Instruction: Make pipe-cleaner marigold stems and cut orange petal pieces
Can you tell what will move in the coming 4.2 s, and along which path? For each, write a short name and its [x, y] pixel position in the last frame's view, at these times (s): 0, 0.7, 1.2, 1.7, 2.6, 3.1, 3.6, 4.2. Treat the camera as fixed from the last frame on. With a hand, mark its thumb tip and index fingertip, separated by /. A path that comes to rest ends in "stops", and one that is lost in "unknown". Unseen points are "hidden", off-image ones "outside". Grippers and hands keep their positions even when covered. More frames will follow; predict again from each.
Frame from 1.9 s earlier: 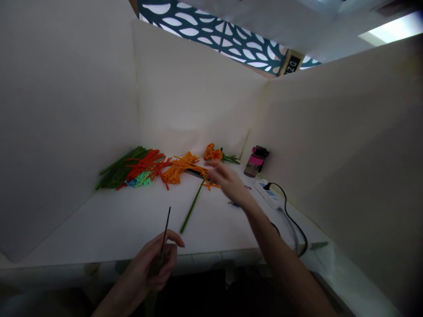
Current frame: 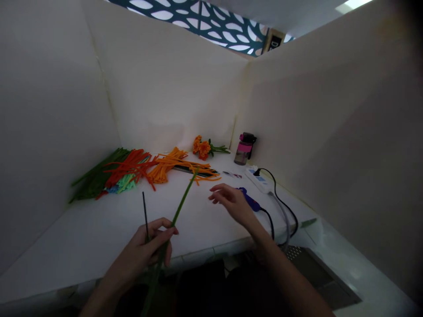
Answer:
orange pipe-cleaner flower with green stem: [147, 248] [145, 191] [155, 191] [156, 190] [169, 188] stops
green pipe cleaner: [173, 225] [176, 161] [182, 171] [185, 165] [195, 174] [197, 199] [184, 209] [176, 209]
pink thread snips: [233, 174] [232, 173] [233, 174] [231, 172] [223, 166] [209, 184] [202, 199] [192, 212]
left hand: [175, 225]/[174, 232] [180, 166]/[179, 167] [187, 173]/[188, 174] [187, 167]/[188, 160] [195, 189]/[200, 183] [194, 221]/[199, 216] [186, 216]/[184, 222] [178, 213]/[177, 221]
right hand: [216, 190]/[213, 188] [233, 173]/[234, 170] [232, 172]/[233, 170] [232, 169]/[234, 167] [221, 164]/[216, 168] [199, 191]/[197, 196] [200, 193]/[189, 208] [188, 211]/[189, 231]

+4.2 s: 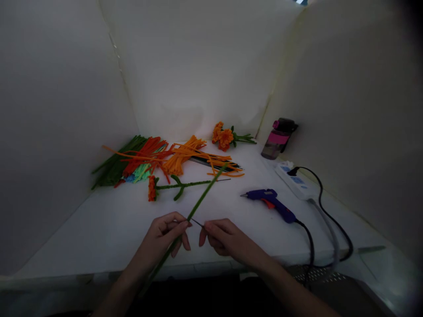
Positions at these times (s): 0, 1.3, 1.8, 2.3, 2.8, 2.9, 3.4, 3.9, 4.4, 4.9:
green pipe cleaner: [187, 221] [187, 246] [243, 208] [207, 185] [208, 208] [201, 221] [193, 244] [199, 232] [197, 250] [176, 233]
pink thread snips: [206, 229] [207, 234] [219, 237] [214, 214] [210, 225] [211, 230] [201, 248] [212, 240] [221, 260] [244, 258]
left hand: [190, 222]/[189, 230] [184, 226]/[189, 201] [191, 208]/[199, 209] [193, 211]/[194, 221] [198, 233]/[199, 240] [196, 239]/[196, 223] [193, 255]/[208, 219] [199, 237]/[199, 247] [198, 250]/[195, 267] [185, 235]/[184, 244]
right hand: [202, 222]/[202, 246] [205, 221]/[209, 253] [216, 223]/[214, 258] [216, 213]/[207, 225] [210, 219]/[210, 241] [209, 222]/[209, 245] [203, 241]/[207, 268] [212, 228]/[215, 257] [217, 250]/[222, 282] [247, 245]/[245, 278]

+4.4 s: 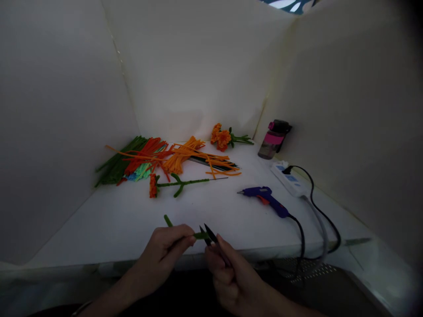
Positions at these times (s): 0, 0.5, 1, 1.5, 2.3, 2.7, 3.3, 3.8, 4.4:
green pipe cleaner: [195, 236] [176, 221] [190, 230] [196, 241] [202, 264] [204, 238] [196, 236] [199, 225] [173, 224]
pink thread snips: [216, 245] [237, 243] [216, 247] [217, 244] [229, 269] [228, 242] [233, 220] [220, 224] [260, 209]
left hand: [195, 235]/[193, 250] [184, 222]/[183, 231] [193, 226]/[191, 241] [201, 244]/[193, 265] [201, 261]/[189, 288] [203, 232]/[197, 252] [196, 236]/[196, 250] [204, 231]/[209, 219] [167, 226]/[171, 230]
right hand: [213, 236]/[217, 264] [240, 231]/[237, 260] [218, 230]/[210, 268] [218, 229]/[218, 266] [226, 256]/[231, 299] [228, 229]/[233, 262] [232, 210]/[239, 236] [219, 212]/[228, 240] [290, 200]/[288, 229]

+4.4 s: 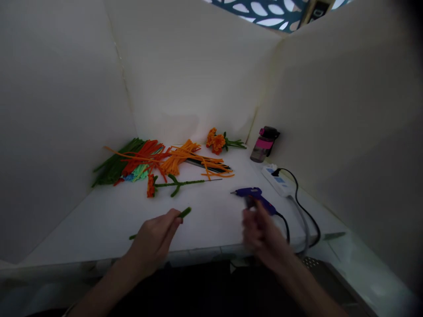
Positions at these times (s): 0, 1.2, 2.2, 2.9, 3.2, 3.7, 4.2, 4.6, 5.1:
green pipe cleaner: [173, 219] [203, 255] [178, 229] [237, 204] [233, 202] [207, 230] [199, 213] [276, 178] [282, 195]
pink thread snips: [251, 205] [225, 259] [233, 226] [285, 189] [273, 193] [230, 195] [232, 203] [231, 209] [231, 209]
short green pipe-cleaner piece: hidden hidden [199, 223] [225, 177] [228, 175] [233, 172] stops
left hand: [168, 221]/[171, 224] [200, 256]/[199, 274] [202, 225]/[201, 229] [225, 178]/[228, 178] [238, 174]/[241, 164] [226, 219]/[225, 224] [215, 200]/[217, 211] [205, 187]/[206, 184] [202, 185]/[202, 186]
right hand: [276, 196]/[274, 221] [223, 244]/[230, 283] [228, 227]/[223, 225] [270, 194]/[271, 194] [262, 194]/[264, 197] [225, 196]/[225, 200] [224, 202]/[219, 199] [264, 178]/[255, 178] [270, 190]/[268, 192]

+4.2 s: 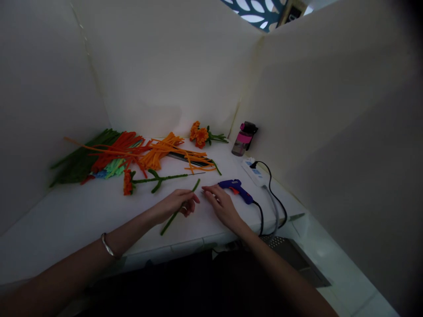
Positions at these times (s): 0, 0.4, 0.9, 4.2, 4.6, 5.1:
orange pipe-cleaner flower with green stem: [160, 179] [159, 179] [151, 184] [120, 258] stops
green pipe cleaner: [180, 208] [252, 170] [257, 185] hidden [238, 247] [237, 248]
blue hot glue gun: [235, 187] [235, 187] [235, 187] hidden [240, 239] [244, 234]
left hand: [196, 193]/[199, 204] [187, 181]/[188, 178] [183, 179]/[183, 180] [158, 238]/[157, 242] [158, 240]/[157, 244] [157, 242]/[156, 247]
right hand: [205, 195]/[200, 192] [242, 170]/[234, 171] [247, 181]/[245, 183] unknown

